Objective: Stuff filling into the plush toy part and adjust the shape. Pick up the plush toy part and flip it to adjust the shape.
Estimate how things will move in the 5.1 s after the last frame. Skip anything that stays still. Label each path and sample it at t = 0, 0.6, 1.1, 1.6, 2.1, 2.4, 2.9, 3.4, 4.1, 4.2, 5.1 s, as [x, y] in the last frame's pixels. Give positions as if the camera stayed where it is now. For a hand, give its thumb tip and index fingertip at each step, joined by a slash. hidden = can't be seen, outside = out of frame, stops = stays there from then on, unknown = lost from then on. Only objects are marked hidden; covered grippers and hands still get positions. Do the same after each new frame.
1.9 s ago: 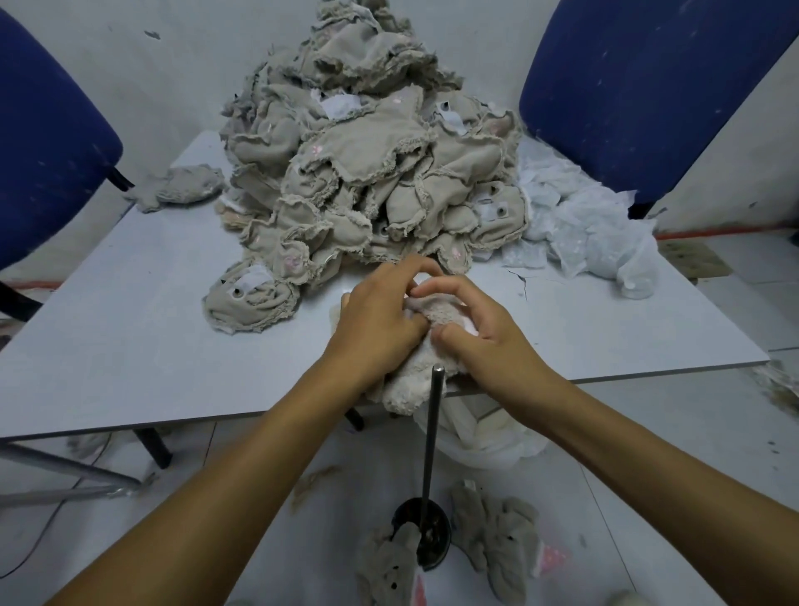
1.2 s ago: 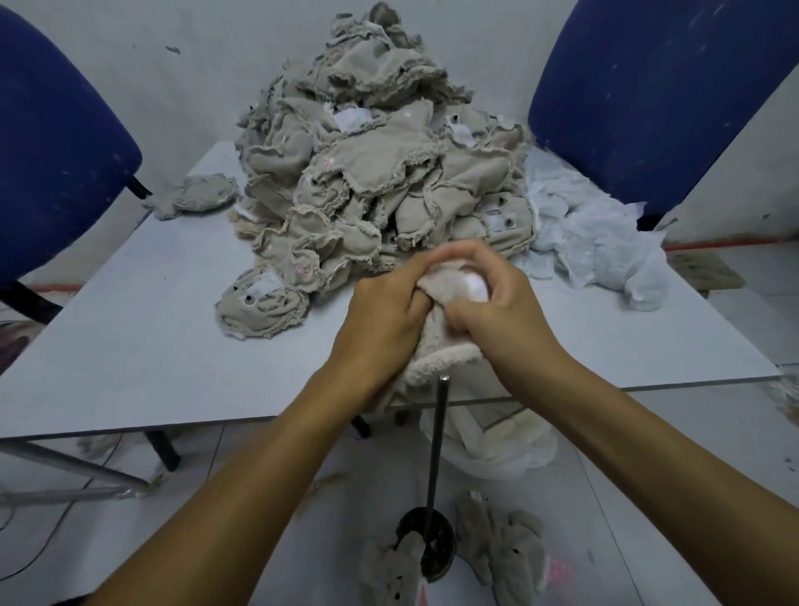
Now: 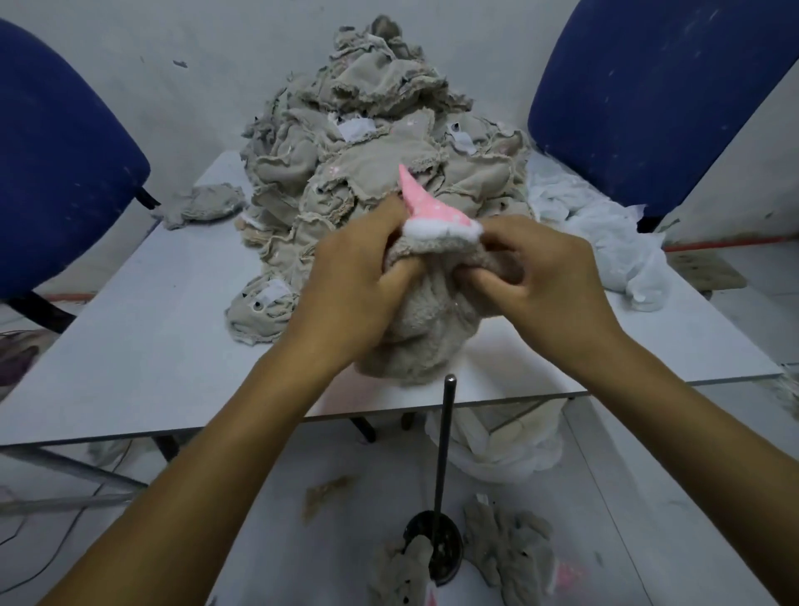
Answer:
grey plush elephant skin with pink hat: [431, 294] [455, 289] [476, 359] [460, 556] stops
grey plush elephant skin with pink hat: [266, 302] [266, 302] [266, 302] [272, 290] [431, 283] [439, 303] [444, 312] [443, 323] [462, 374] [459, 373] [444, 328]
left hand: [427, 249]/[419, 241] [458, 249]/[419, 245] [443, 230]/[451, 287] [323, 313]/[323, 266] [400, 307]/[441, 234] [442, 293]/[434, 226] [429, 296]/[429, 290] [388, 317]/[420, 294] [438, 350]/[445, 319] [434, 348]/[453, 323] [418, 334]/[414, 311]
right hand: [465, 264]/[462, 225] [468, 269]/[472, 260] [503, 251]/[511, 306] [431, 323]/[437, 351] [428, 323]/[450, 225] [445, 297]/[448, 274] [457, 293]/[479, 270] [466, 320]/[443, 296] [451, 350]/[436, 329] [451, 341]/[446, 330] [442, 342]/[447, 323]

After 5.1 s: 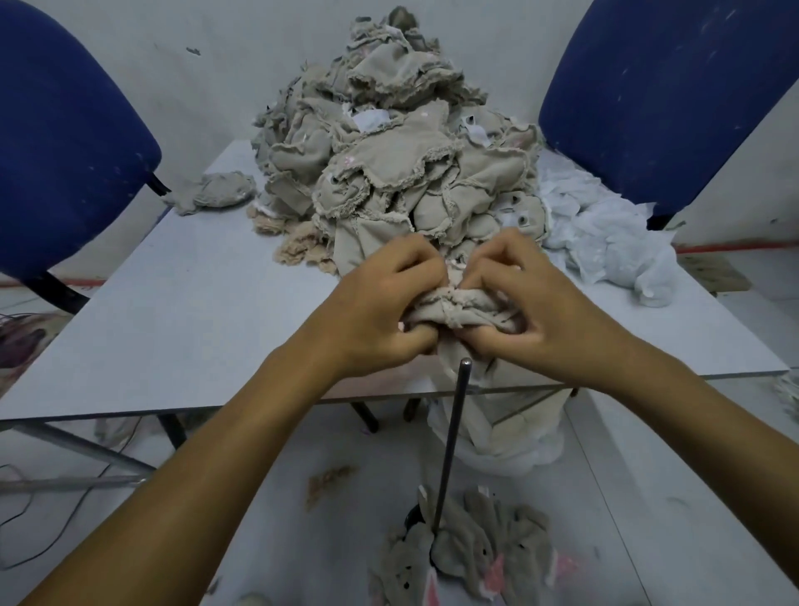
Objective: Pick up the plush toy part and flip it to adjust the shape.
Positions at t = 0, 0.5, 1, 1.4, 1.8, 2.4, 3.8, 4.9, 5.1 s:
grey plush elephant skin with pink hat: [462, 312] [467, 375] [466, 381] [468, 314] [479, 309] [483, 298] [484, 309] [456, 297] [457, 308]
left hand: [433, 320]/[429, 297] [437, 406]/[445, 383] [443, 393]/[441, 370] [460, 332]/[449, 309] [476, 322]/[466, 315] [464, 327]/[455, 317] [476, 312]/[456, 323] [461, 298]/[446, 304] [477, 333]/[449, 326]
right hand: [458, 327]/[462, 309] [474, 396]/[478, 374] [464, 380]/[488, 375] [461, 336]/[477, 319] [482, 292]/[492, 298] [492, 318]/[504, 313] [479, 340]/[489, 333] [466, 300]/[484, 311] [476, 311]/[491, 318]

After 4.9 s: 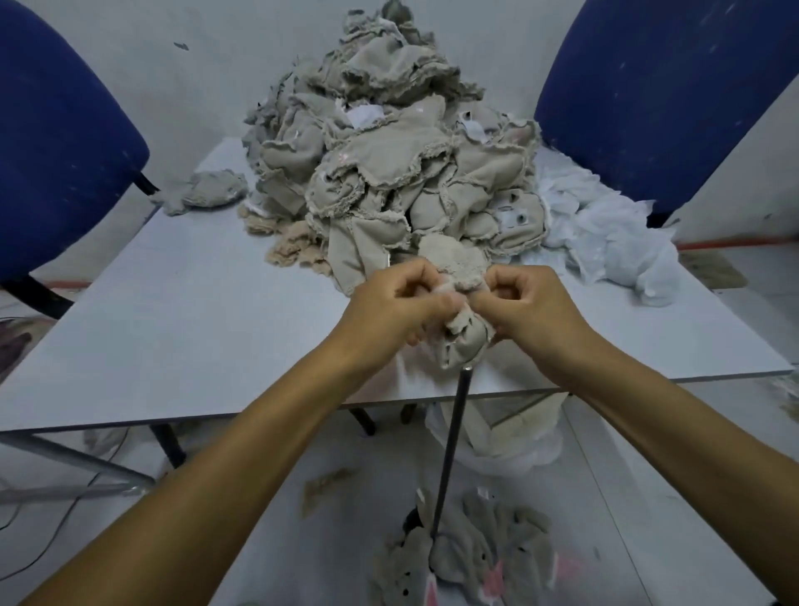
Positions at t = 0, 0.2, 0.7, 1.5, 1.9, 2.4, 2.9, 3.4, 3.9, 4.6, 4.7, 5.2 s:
grey plush elephant skin with pink hat: [457, 300] [457, 310] [438, 291] [433, 295] [445, 311] [444, 296] [464, 280] [463, 373] [489, 297] [472, 326] [467, 319] [451, 316]
left hand: [461, 300]/[446, 306] [478, 336]/[449, 329] [430, 288]/[423, 292] [425, 295]/[418, 305] [439, 311]/[427, 320] [444, 303]/[427, 315] [467, 305]/[450, 310] [426, 436]/[438, 428] [453, 377]/[457, 370] [472, 336]/[465, 297] [467, 329]/[460, 298] [444, 301]/[440, 285]
right hand: [466, 302]/[484, 313] [476, 313]/[491, 320] [441, 303]/[454, 318] [419, 333]/[445, 330] [444, 312]/[455, 323] [443, 294]/[456, 319] [480, 313]/[488, 322] [481, 415]/[502, 435] [490, 359]/[498, 366] [503, 273]/[501, 270] [504, 272]/[504, 266] [474, 324]/[471, 322]

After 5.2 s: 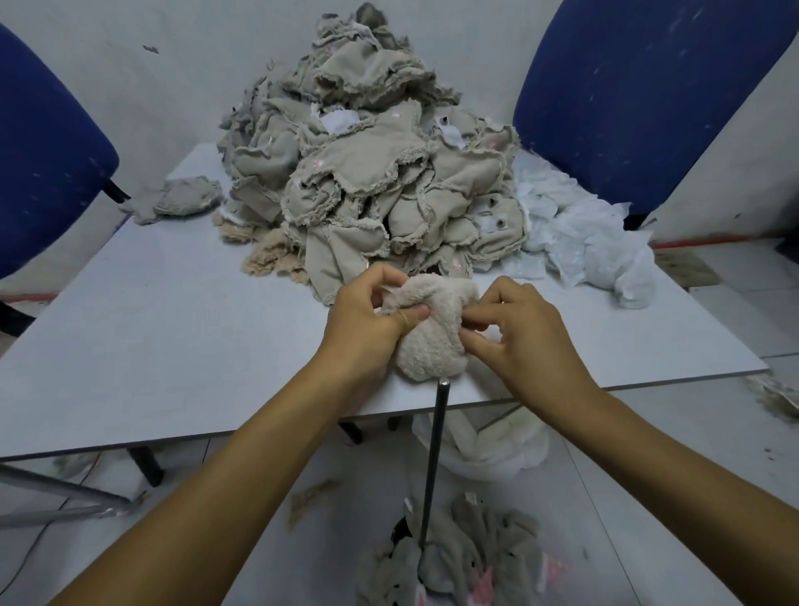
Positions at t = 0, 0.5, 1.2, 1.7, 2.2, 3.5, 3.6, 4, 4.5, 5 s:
grey plush elephant skin with pink hat: [431, 325] [421, 312] [416, 330] [427, 316] [431, 324] [429, 369] [426, 372] [450, 359] [468, 368] [467, 330]
left hand: [424, 309]/[418, 293] [399, 295]/[401, 286] [396, 286]/[399, 301] [375, 293]/[389, 270] [428, 312]/[413, 312] [443, 320]/[436, 302] [448, 320]/[428, 304] [445, 283]/[437, 297] [457, 310]/[459, 287] [411, 365]/[402, 355]
right hand: [454, 332]/[452, 330] [450, 312]/[450, 314] [437, 341]/[458, 353] [465, 318]/[478, 327] [482, 290]/[493, 302] [461, 342]/[451, 325] [447, 343]/[447, 339] [459, 313]/[472, 329] [470, 324]/[482, 306] [471, 365]/[469, 367]

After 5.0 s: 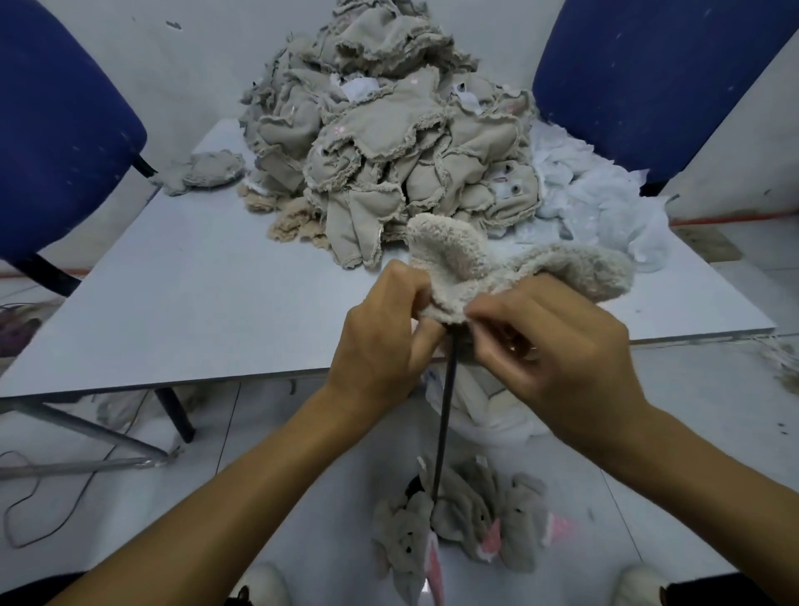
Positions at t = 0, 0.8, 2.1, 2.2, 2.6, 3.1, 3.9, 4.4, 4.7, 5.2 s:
grey plush elephant skin with pink hat: [481, 275] [468, 340] [462, 361] [463, 362] [458, 357] [458, 373] [456, 343] [448, 365] [449, 356] [451, 356]
left hand: [427, 310]/[420, 298] [469, 347]/[443, 322] [457, 386]/[442, 369] [466, 369]/[461, 351] [455, 362]/[466, 339] [459, 386]/[442, 385] [444, 321]/[465, 297] [444, 384]/[451, 349] [436, 363]/[434, 342] [440, 372]/[422, 352]
right hand: [483, 306]/[481, 309] [503, 327]/[503, 317] [465, 365]/[486, 361] [490, 354]/[494, 358] [484, 363]/[481, 359] [455, 377]/[474, 386] [479, 327]/[481, 315] [430, 377]/[442, 328] [458, 382]/[460, 313] [452, 370]/[462, 319]

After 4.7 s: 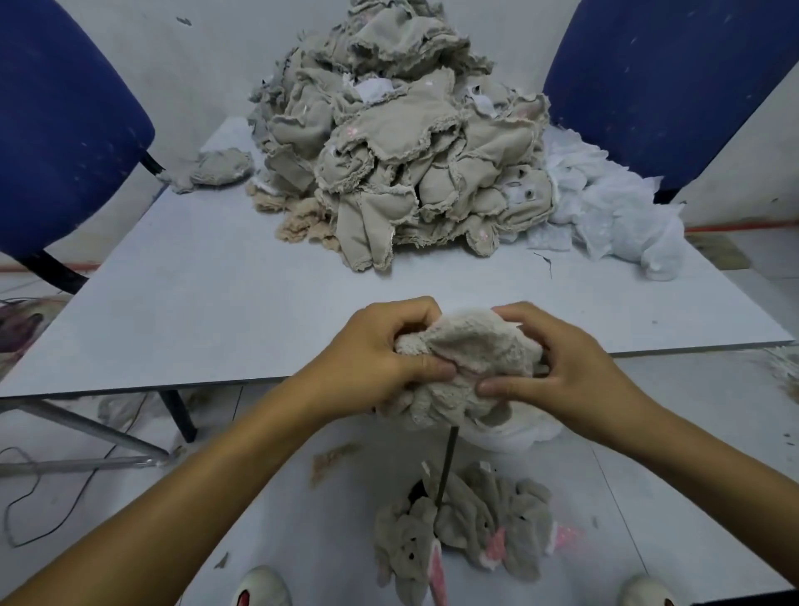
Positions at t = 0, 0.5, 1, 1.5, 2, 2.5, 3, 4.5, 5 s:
grey plush elephant skin with pink hat: [464, 365] [466, 365] [461, 356] [452, 344] [454, 356] [453, 368] [449, 355] [446, 372] [464, 377]
left hand: [451, 372]/[449, 350] [454, 380]/[436, 360] [471, 356]/[461, 338] [433, 355]/[429, 326] [481, 371]/[482, 339] [470, 369]/[437, 360] [456, 330]/[475, 315] [469, 350]/[444, 366] [476, 367]/[444, 369]
right hand: [474, 391]/[476, 320] [469, 380]/[479, 327] [457, 393]/[462, 347] [482, 359]/[488, 329] [484, 376]/[479, 359] [473, 375]/[478, 372] [501, 345]/[491, 324] [485, 357]/[482, 367] [477, 375]/[487, 385]

